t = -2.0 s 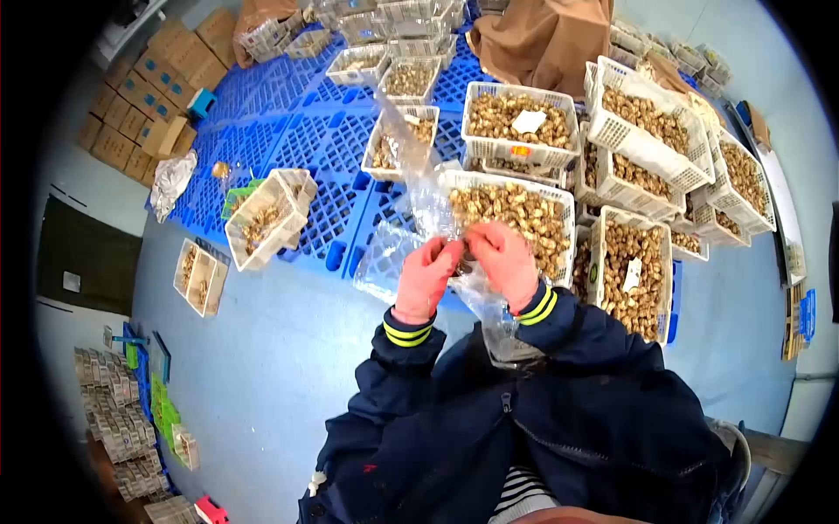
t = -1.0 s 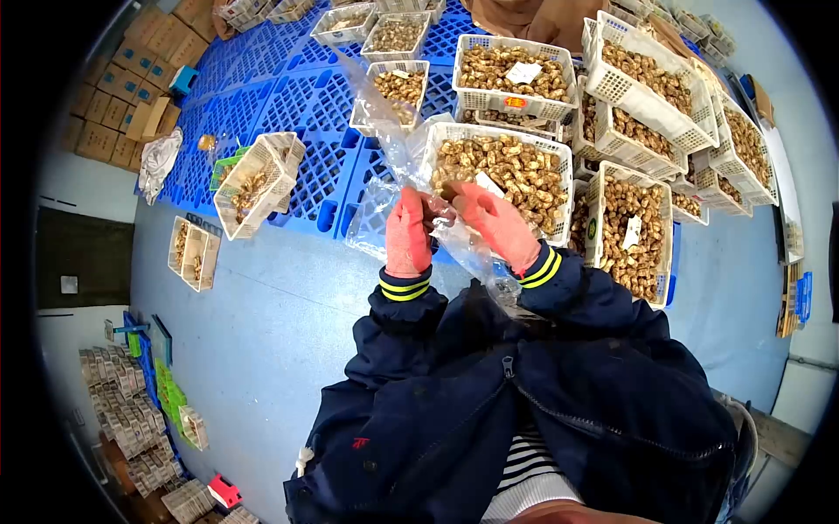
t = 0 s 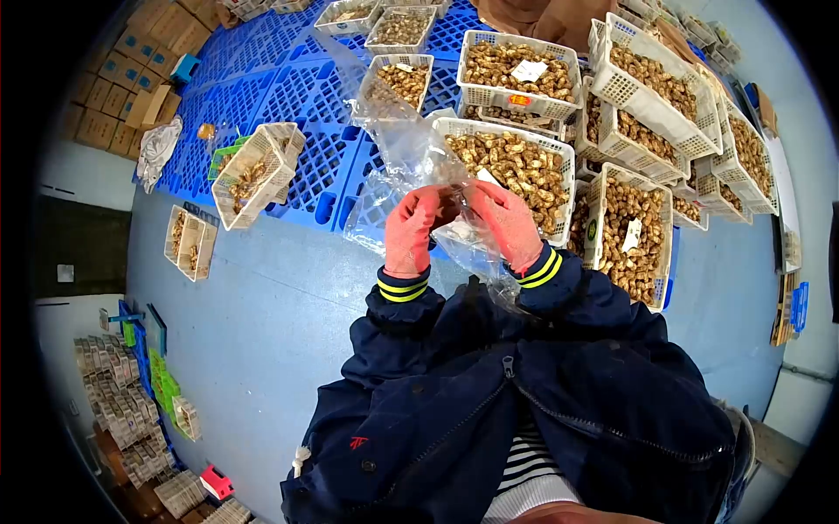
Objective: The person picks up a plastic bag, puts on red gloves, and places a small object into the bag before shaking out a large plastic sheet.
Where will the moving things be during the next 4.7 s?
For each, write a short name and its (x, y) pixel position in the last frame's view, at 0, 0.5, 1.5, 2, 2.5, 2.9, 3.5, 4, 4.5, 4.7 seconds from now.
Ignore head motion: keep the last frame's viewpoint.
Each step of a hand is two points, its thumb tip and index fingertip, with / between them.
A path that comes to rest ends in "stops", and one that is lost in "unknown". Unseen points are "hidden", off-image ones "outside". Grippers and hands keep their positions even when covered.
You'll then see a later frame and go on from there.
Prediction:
large clear plastic bag: (433, 173) (428, 192) (426, 178) (416, 185) (422, 182) (425, 181) (428, 184) (425, 190) (403, 185) (406, 201)
left hand: (431, 192)/(446, 187) (423, 194)/(431, 191) (419, 194)/(445, 193) (427, 199)/(434, 205) (431, 200)/(442, 192) (439, 204)/(444, 200) (439, 203)/(443, 210) (420, 200)/(425, 201) (409, 200)/(426, 189) (411, 219)/(418, 208)
right hand: (474, 190)/(460, 184) (478, 189)/(469, 177) (464, 191)/(455, 184) (446, 207)/(441, 194) (455, 191)/(449, 187) (464, 187)/(451, 182) (475, 172)/(461, 174) (473, 214)/(465, 206) (438, 252)/(434, 234) (435, 233)/(434, 210)

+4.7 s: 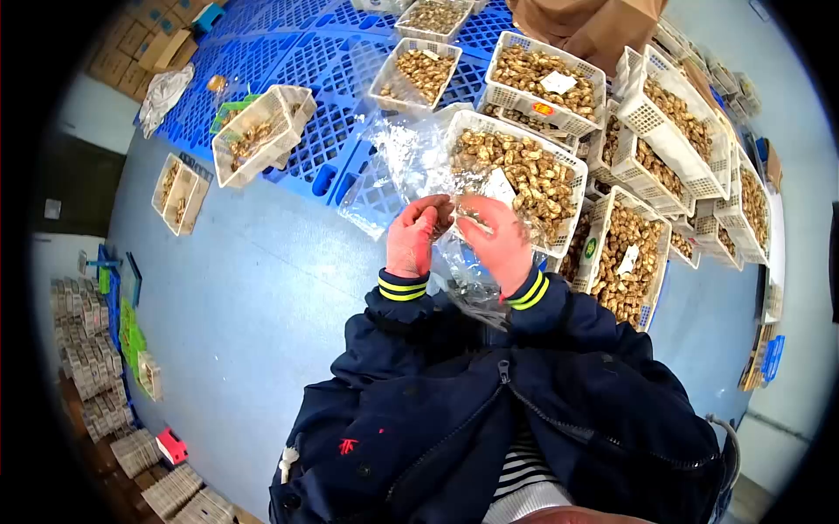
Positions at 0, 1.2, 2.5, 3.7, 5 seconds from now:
large clear plastic bag: (435, 183) (384, 198) (275, 362) (283, 361) (296, 364)
left hand: (435, 203)/(442, 193) (344, 237)/(342, 210) (279, 384)/(287, 378) (298, 385)/(301, 385) (298, 385)/(300, 382)
right hand: (463, 221)/(464, 198) (399, 158)/(397, 151) (248, 353)/(258, 341) (293, 357)/(294, 349) (293, 370)/(291, 344)

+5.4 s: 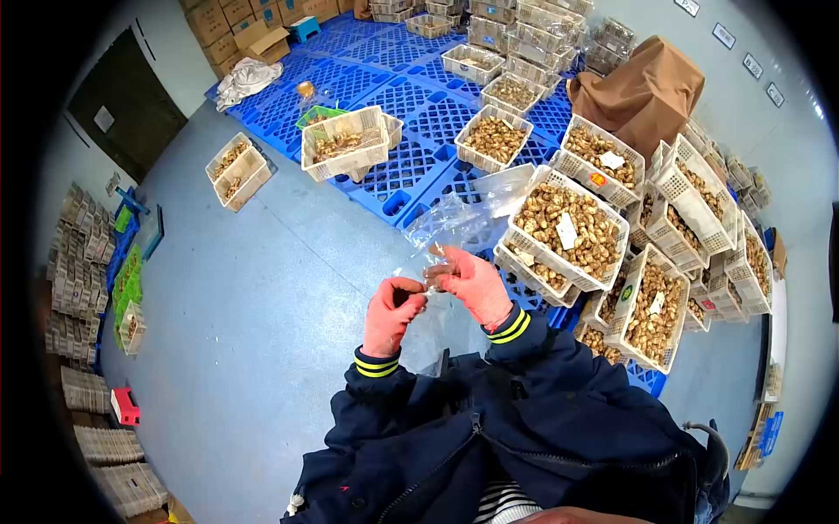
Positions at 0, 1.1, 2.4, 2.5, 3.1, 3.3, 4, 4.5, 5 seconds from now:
large clear plastic bag: (430, 262) (431, 270) (409, 278) (418, 275) (432, 270) (443, 273) (469, 263) (455, 264) (348, 276)
left hand: (420, 297)/(418, 288) (416, 294)/(423, 290) (382, 274)/(399, 284) (402, 278)/(412, 284) (420, 297)/(419, 275) (388, 293)/(393, 284) (432, 288)/(418, 266) (436, 264)/(440, 261) (246, 264)/(260, 271)
right hand: (441, 275)/(433, 248) (445, 258)/(438, 243) (433, 256)/(422, 258) (430, 253)/(420, 250) (455, 237)/(456, 224) (501, 199)/(495, 193) (514, 226)/(510, 211) (484, 216)/(476, 217) (503, 170)/(484, 165)

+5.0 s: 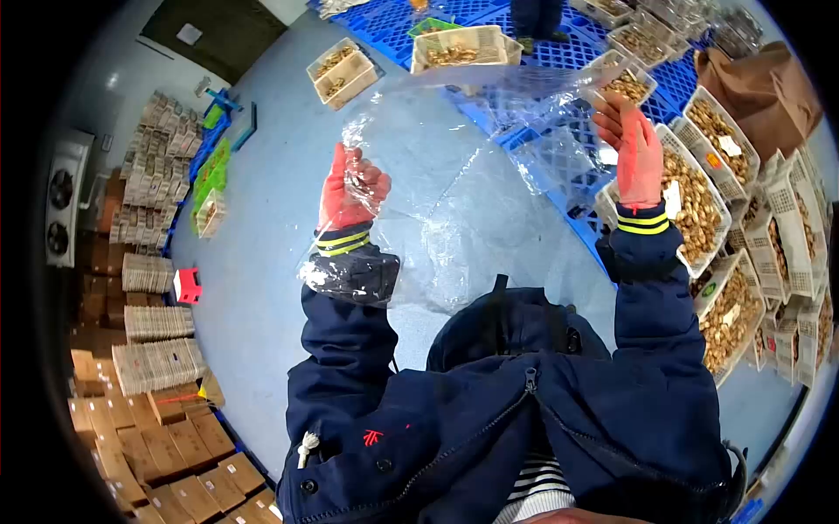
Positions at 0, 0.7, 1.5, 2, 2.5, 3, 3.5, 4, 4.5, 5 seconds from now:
large clear plastic bag: (446, 170) (393, 181) (397, 166) (372, 146) (392, 167) (415, 168) (426, 181) (435, 218) (455, 224) (525, 210)
left hand: (336, 145)/(350, 152) (246, 215)/(242, 214) (260, 238)/(254, 239) (269, 228)/(272, 232) (272, 215)/(273, 218) (281, 190)/(283, 194) (278, 193)/(285, 198) (281, 195)/(293, 194) (326, 175)/(337, 163) (462, 161)/(460, 163)
right hand: (630, 102)/(610, 94) (549, 187)/(532, 194) (568, 176)/(562, 163) (573, 177)/(568, 166) (581, 175)/(575, 163) (597, 171)/(593, 159) (616, 168)/(612, 158) (620, 174)/(618, 164) (650, 202)/(650, 192) (626, 171)/(630, 160)

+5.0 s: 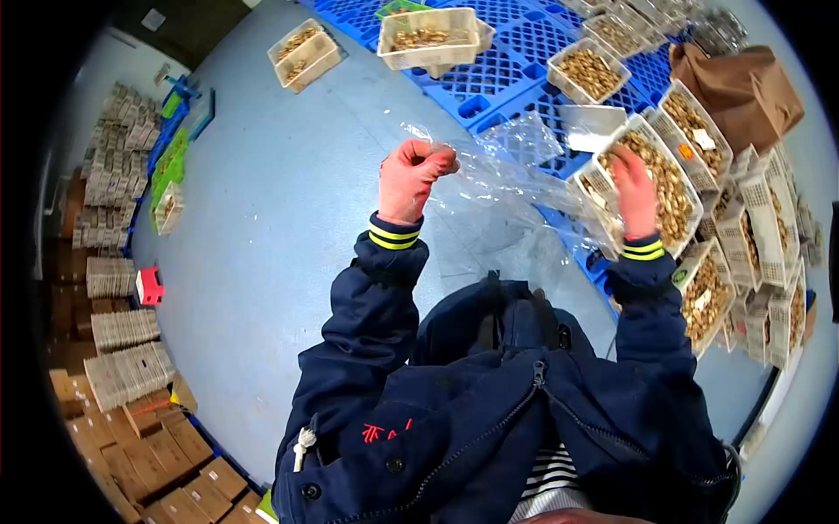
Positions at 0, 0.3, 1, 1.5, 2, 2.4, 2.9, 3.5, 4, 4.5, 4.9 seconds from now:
large clear plastic bag: (511, 203) (494, 210) (491, 208) (497, 220) (497, 227) (510, 227) (515, 225) (512, 173) (516, 176) (536, 184) (535, 173)
left hand: (447, 150)/(445, 151) (462, 140)/(486, 155) (451, 147)/(491, 161) (461, 148)/(469, 151) (470, 159)/(477, 159) (498, 163)/(505, 161) (498, 164)/(508, 165) (491, 176)/(497, 177) (492, 178)/(498, 182) (484, 169)/(493, 174) (505, 183)/(515, 185)
right hand: (614, 165)/(618, 153) (493, 173)/(493, 160) (505, 166)/(501, 163) (500, 185)/(502, 173) (511, 194)/(510, 173) (519, 168)/(515, 156) (518, 166)/(515, 155) (566, 148)/(557, 144) (544, 171)/(540, 166) (600, 206)/(597, 203) (571, 205)/(569, 201)

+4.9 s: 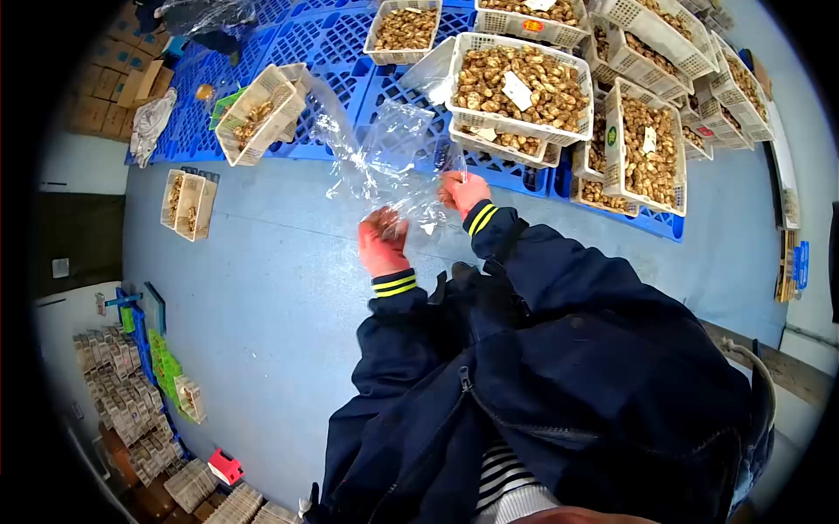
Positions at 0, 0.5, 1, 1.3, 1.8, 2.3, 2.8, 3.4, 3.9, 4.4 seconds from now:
large clear plastic bag: (387, 183) (383, 179) (395, 184) (382, 171) (403, 223) (414, 210) (409, 220) (394, 223) (370, 182) (288, 148)
left hand: (367, 217)/(379, 208) (340, 226)/(352, 216) (339, 209)/(334, 203) (393, 195)/(387, 188) (379, 231)/(366, 217) (343, 265)/(356, 268) (373, 271)/(375, 274) (349, 219)/(310, 202) (286, 206)/(271, 201) (321, 257)/(315, 242)
right hand: (441, 178)/(437, 177) (450, 168)/(447, 174) (472, 164)/(473, 162) (405, 175)/(386, 140) (393, 182)/(391, 170) (443, 152)/(450, 153) (456, 116)/(457, 118) (394, 159)/(390, 148) (430, 104)/(442, 88) (394, 107)/(382, 94)

